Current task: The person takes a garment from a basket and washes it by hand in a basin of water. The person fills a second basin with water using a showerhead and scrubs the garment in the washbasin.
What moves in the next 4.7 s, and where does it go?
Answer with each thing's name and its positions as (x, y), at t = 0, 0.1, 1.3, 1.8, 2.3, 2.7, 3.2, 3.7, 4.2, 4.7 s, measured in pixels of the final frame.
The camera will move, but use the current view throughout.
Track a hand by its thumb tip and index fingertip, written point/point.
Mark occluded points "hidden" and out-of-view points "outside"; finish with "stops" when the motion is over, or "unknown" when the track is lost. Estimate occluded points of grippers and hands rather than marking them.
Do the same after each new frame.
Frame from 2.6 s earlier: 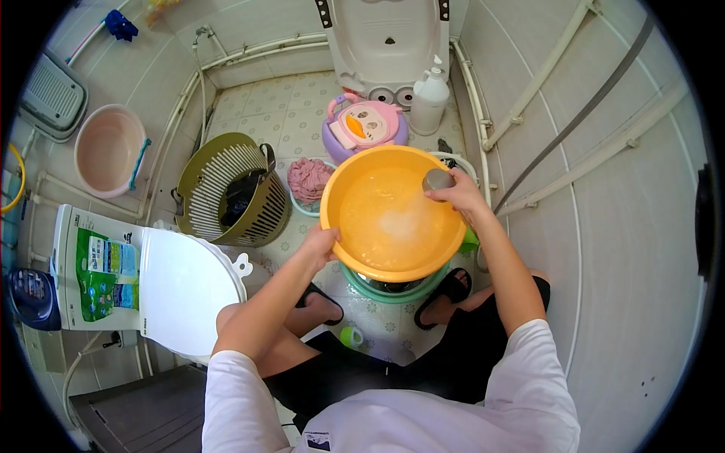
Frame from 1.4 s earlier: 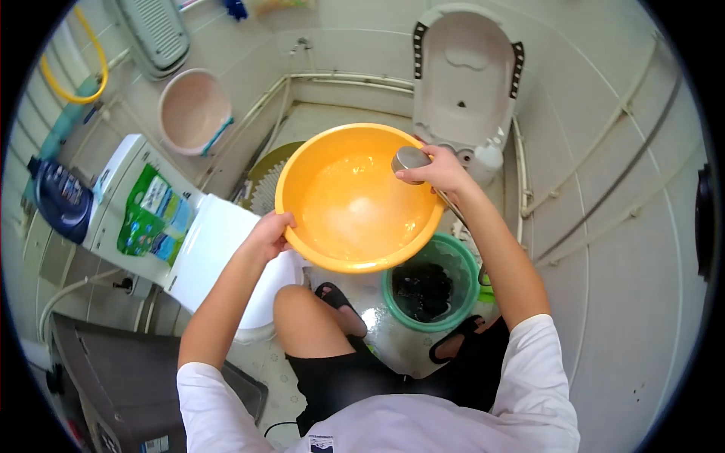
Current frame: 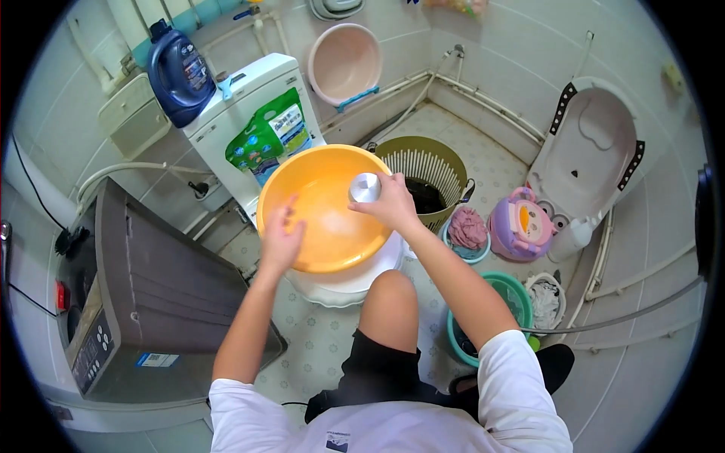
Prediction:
chrome showerhead: (367, 189) (362, 190) (344, 189) (369, 186) (414, 169) (513, 236) (562, 254) (559, 305) stops
black garment: (468, 337) (468, 337) (468, 337) (468, 337) (468, 337) (468, 337) (468, 337) (468, 337) (486, 318) (489, 318)
left hand: (298, 220)/(287, 195) (333, 212)/(329, 199) (336, 179)/(352, 183) (360, 176)/(375, 180) (412, 165)/(420, 170) (520, 231)/(517, 230) (545, 259)/(538, 245) (526, 259)/(526, 257) (526, 262)/(527, 262) (528, 263)/(529, 264)

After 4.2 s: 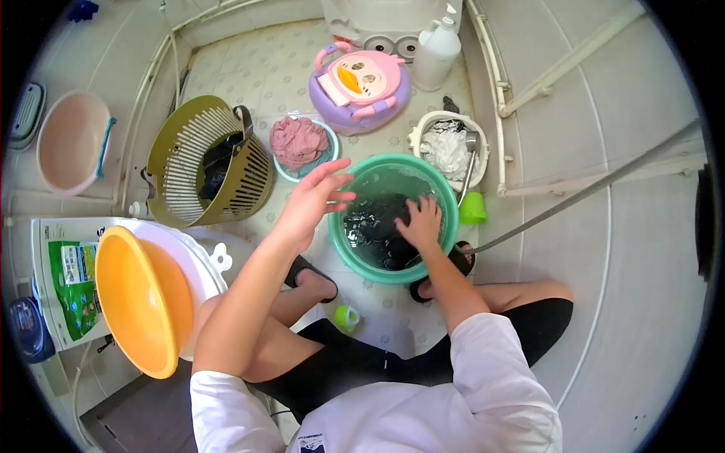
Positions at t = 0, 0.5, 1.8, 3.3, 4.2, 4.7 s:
green plastic basin: (393, 219) (393, 219) (392, 219) (369, 216) stops
black garment: (383, 230) (379, 240) (393, 230) (393, 230) (364, 194) (354, 217)
left hand: (340, 176)/(350, 165) (341, 180)/(353, 170) (335, 236)/(315, 213) (339, 232)/(338, 213) (352, 236)/(355, 224) (362, 195)/(360, 190)
right hand: (401, 220)/(412, 199) (375, 235)/(385, 228) (443, 216)/(460, 210) (408, 221)/(418, 204) (371, 241)/(371, 240) (387, 197)/(389, 197)

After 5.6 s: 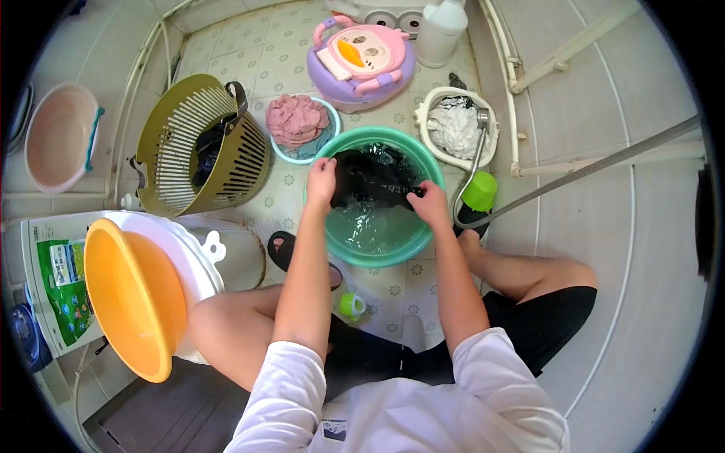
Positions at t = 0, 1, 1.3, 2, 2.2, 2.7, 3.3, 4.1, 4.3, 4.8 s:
black garment: (374, 178) (362, 213) (354, 226) (348, 224) (357, 211) (378, 177) (380, 171) (399, 155) (387, 141) (369, 141)
left hand: (332, 159)/(334, 164) (339, 194)/(338, 192) (340, 194)/(339, 193) (324, 190)/(322, 190) (323, 190)/(316, 187) (368, 216)/(356, 191) (369, 181)/(363, 176) (366, 179)/(360, 163) (371, 195)/(363, 165) (362, 187)/(359, 174)
right hand: (409, 195)/(417, 190) (395, 243)/(402, 237) (393, 251)/(400, 246) (416, 223)/(423, 218) (428, 206)/(434, 199) (387, 225)/(396, 198) (403, 193)/(402, 186) (404, 185)/(406, 173) (386, 196)/(391, 171) (379, 184)/(383, 169)

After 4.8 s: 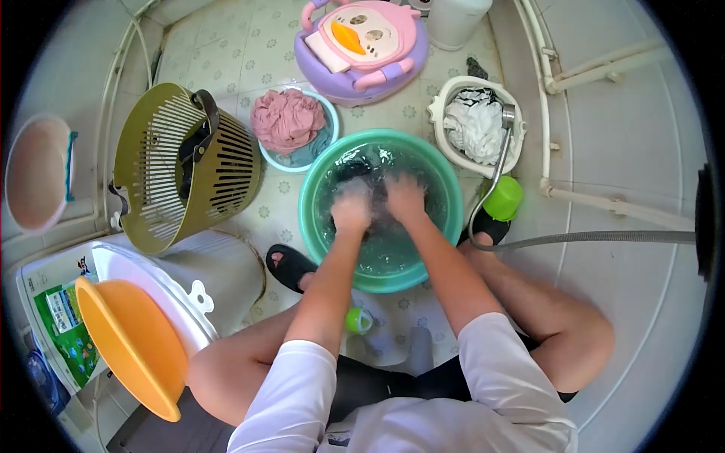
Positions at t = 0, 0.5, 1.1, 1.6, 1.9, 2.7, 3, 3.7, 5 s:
black garment: (372, 187) (374, 198) (383, 227) (384, 217) (386, 224) (388, 232) (394, 236) (398, 231) (388, 209)
left hand: (367, 199)/(363, 184) (387, 214)/(363, 218) (376, 247)/(364, 223) (384, 212)/(351, 188) (383, 198)/(370, 201) (434, 214)/(416, 213) (413, 206)/(399, 208) (431, 229)/(417, 232) (390, 244)/(379, 210)
right hand: (387, 195)/(391, 177) (392, 218)/(404, 203) (405, 242)/(414, 216) (400, 202)/(419, 192) (404, 197)/(401, 200) (424, 210)/(404, 200) (421, 212)/(402, 207) (429, 210)/(413, 209) (398, 239)/(409, 234)

